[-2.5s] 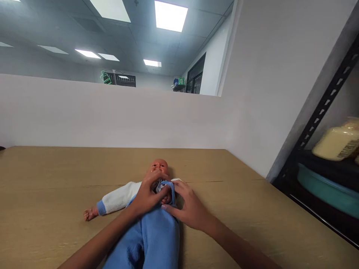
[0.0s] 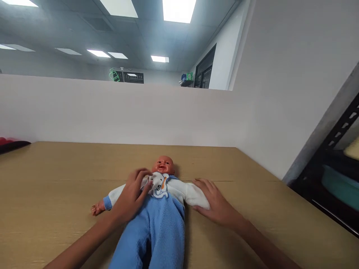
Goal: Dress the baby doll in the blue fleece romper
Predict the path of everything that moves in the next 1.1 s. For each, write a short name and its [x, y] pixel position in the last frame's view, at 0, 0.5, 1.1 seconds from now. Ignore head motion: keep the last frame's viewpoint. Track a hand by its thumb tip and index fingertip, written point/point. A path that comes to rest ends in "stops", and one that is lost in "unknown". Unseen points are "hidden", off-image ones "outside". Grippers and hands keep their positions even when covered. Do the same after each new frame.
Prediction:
right hand: [195, 209]/[189, 185] [182, 203]/[182, 202] [194, 195]/[194, 197]

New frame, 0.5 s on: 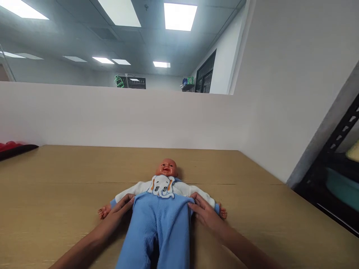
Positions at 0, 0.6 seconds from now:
right hand: [187, 205]/[187, 204] [198, 198]/[198, 199]

